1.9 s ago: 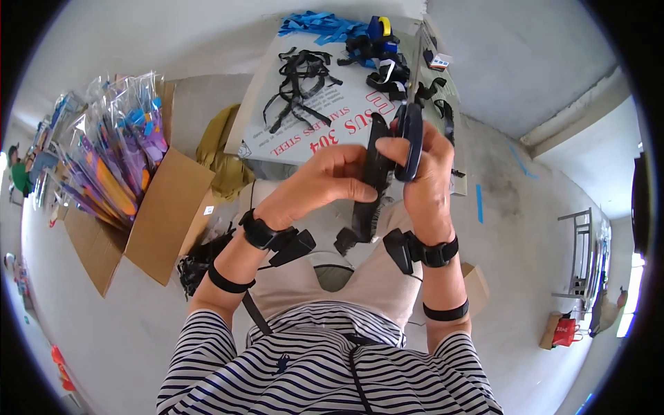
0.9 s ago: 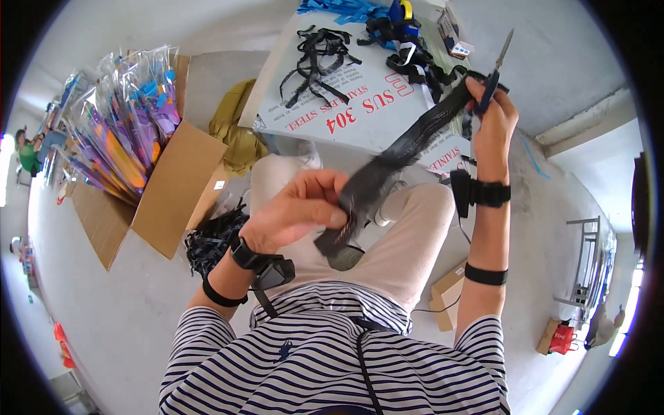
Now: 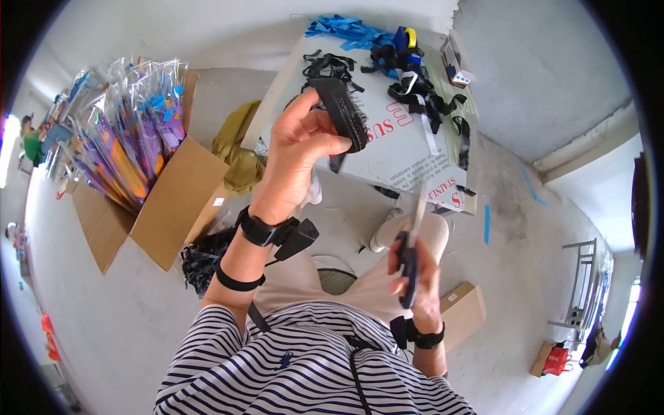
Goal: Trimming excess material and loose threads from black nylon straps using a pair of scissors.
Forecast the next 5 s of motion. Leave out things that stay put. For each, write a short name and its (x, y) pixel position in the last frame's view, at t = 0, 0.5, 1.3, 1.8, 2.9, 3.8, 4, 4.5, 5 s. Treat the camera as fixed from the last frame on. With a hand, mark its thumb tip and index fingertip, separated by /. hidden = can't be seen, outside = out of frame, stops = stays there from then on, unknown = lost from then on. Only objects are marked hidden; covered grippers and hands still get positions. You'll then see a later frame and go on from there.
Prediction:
scissors with dark blue handles: (412, 241) (374, 233) (373, 230) (375, 226) (374, 235) (366, 253) (364, 255) (367, 259) (389, 185)
black nylon strap: (342, 116) (345, 128) (351, 141) (362, 162) (362, 176) (348, 188) (345, 186) (332, 195) (357, 225)
left hand: (343, 141)/(341, 92) (342, 157)/(339, 104) (349, 175)/(354, 119) (359, 195)/(368, 139) (349, 181)/(350, 146) (337, 175)/(344, 159) (333, 176)/(340, 174) (321, 184)/(324, 187) (365, 204)/(358, 204)
right hand: (390, 288)/(399, 245) (352, 273)/(370, 255) (360, 260)/(367, 262) (355, 255)/(367, 259) (356, 263)/(368, 265) (354, 281)/(381, 283) (355, 280)/(380, 284) (366, 277)/(372, 279) (381, 203)/(394, 200)

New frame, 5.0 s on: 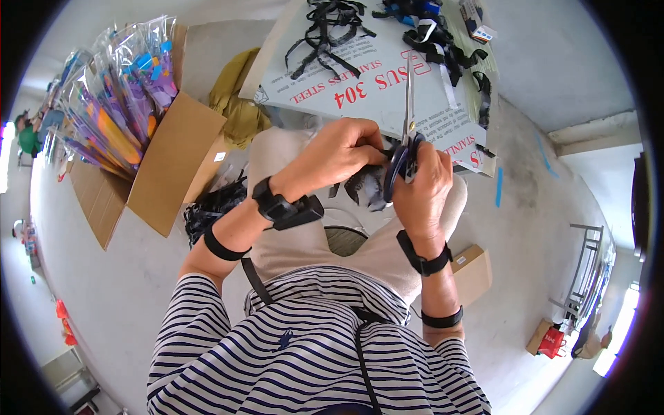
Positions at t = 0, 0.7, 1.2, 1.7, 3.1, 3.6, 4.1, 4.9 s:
scissors with dark blue handles: (407, 137) (443, 127) (423, 144) (389, 183) (386, 163) (385, 171) (382, 170) (381, 177)
black nylon strap: (368, 182) (348, 152) (345, 105) (354, 67) (368, 114) (371, 106) (374, 112) (368, 112)
left hand: (378, 158)/(370, 157) (339, 165)/(339, 164) (340, 105)/(346, 85) (351, 82)/(357, 51) (366, 122)/(368, 74) (368, 138)/(375, 84) (369, 149)/(377, 90) (363, 119)/(373, 108)
right hand: (397, 157)/(412, 154) (420, 150)/(433, 150) (389, 180)/(408, 164) (364, 219)/(384, 199) (382, 173)/(373, 197) (377, 181)/(373, 200) (374, 185)/(370, 206) (369, 193)/(371, 212)

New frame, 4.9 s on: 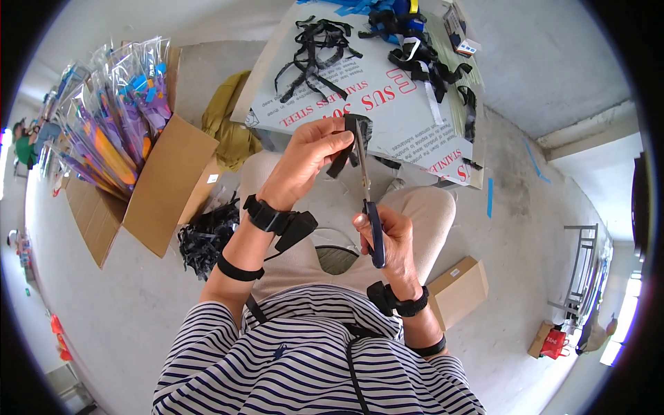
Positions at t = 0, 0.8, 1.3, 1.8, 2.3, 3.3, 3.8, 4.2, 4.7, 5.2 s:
scissors with dark blue handles: (367, 197) (370, 195) (369, 201) (367, 197) (368, 198) (369, 204) (365, 206) (363, 210) (370, 200) (368, 208)
left hand: (348, 142)/(358, 130) (355, 166)/(367, 123) (355, 141)/(360, 130) (355, 163)/(367, 136) (356, 173)/(369, 130) (348, 147)/(356, 127) (338, 141)/(343, 110) (337, 144)/(341, 108) (345, 157)/(354, 122) (354, 145)/(360, 130)
right hand: (356, 213)/(359, 231) (356, 210)/(364, 228) (352, 220)/(362, 231) (351, 220)/(362, 226) (355, 214)/(359, 231) (351, 227)/(363, 232) (351, 230)/(358, 234) (347, 237)/(357, 238) (352, 221)/(362, 232) (353, 229)/(363, 234)

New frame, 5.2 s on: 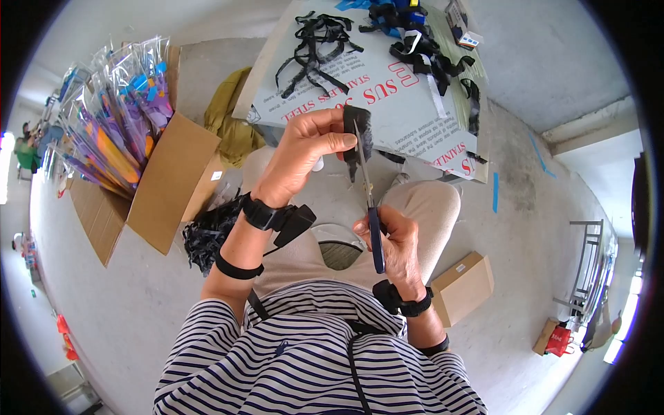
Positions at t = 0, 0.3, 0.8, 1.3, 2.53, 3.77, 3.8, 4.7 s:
black nylon strap: (357, 133) (348, 113) (359, 114) (364, 127) (349, 113) (356, 115) (356, 115) (362, 121)
left hand: (354, 138)/(360, 123) (356, 145)/(361, 115) (363, 167)/(366, 116) (351, 151)/(346, 118) (341, 142)/(350, 89) (342, 156)/(351, 89) (342, 156)/(350, 88) (350, 167)/(354, 95)

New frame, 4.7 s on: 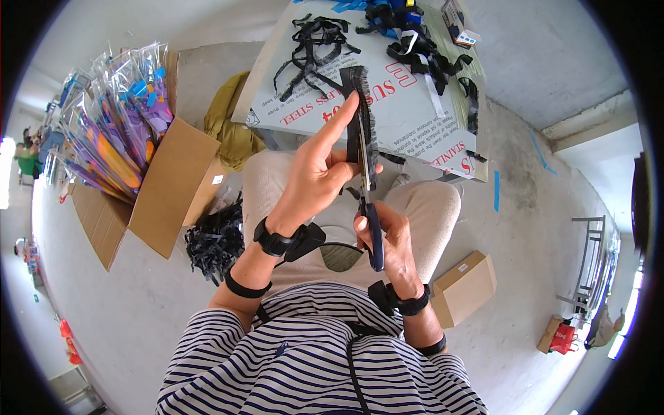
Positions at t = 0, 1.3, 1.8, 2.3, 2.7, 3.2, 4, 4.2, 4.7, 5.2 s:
black nylon strap: (359, 122) (349, 116) (349, 135) (352, 124) (353, 125) (353, 128) (352, 131) (354, 131) (359, 135) (359, 140)
left hand: (348, 168)/(350, 97) (340, 110)/(345, 112) (343, 118)/(344, 126) (343, 126)/(340, 132) (347, 136)/(344, 116) (343, 142)/(346, 88) (345, 155)/(350, 92) (346, 156)/(352, 95) (348, 139)/(351, 100) (350, 136)/(373, 124)

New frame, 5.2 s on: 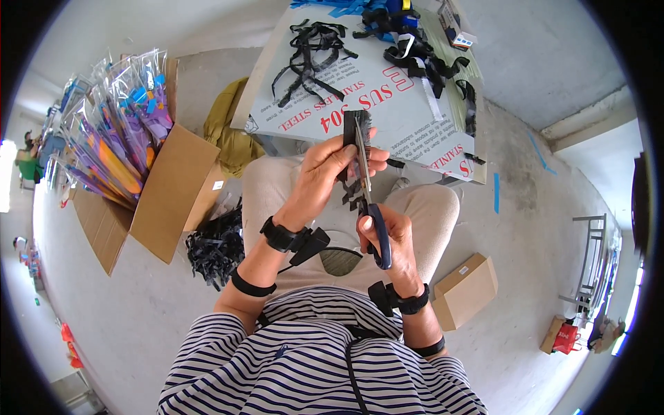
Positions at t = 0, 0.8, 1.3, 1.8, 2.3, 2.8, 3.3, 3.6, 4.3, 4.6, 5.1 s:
scissors with dark blue handles: (368, 199) (373, 197) (421, 192) (445, 225) (444, 225) (447, 223) (507, 168) (547, 185) (507, 177) (422, 252) (407, 248)
black nylon strap: (355, 145) (358, 155) (340, 104) outside hidden hidden hidden hidden hidden hidden hidden
black nylon strap: hidden hidden hidden hidden (396, 55) (403, 24) (439, 169) (437, 212) (412, 198) (414, 135) (417, 146)
left hand: (346, 142)/(369, 130) (359, 161)/(378, 164) (343, 56)/(354, 66) outside (386, 56)/(389, 56) (407, 7)/(401, 8) (433, 185)/(429, 176) (388, 250)/(399, 241) (385, 236)/(424, 168) (407, 167)/(417, 86) (410, 192)/(432, 113)
right hand: (357, 218)/(360, 230) (366, 211)/(364, 231) (412, 201)/(408, 223) (441, 228)/(433, 248) (440, 228)/(435, 247) (442, 226)/(432, 243) (465, 180)/(467, 175) (510, 187)/(510, 183) (478, 184)/(480, 184) (403, 286)/(401, 254) (387, 280)/(385, 267)

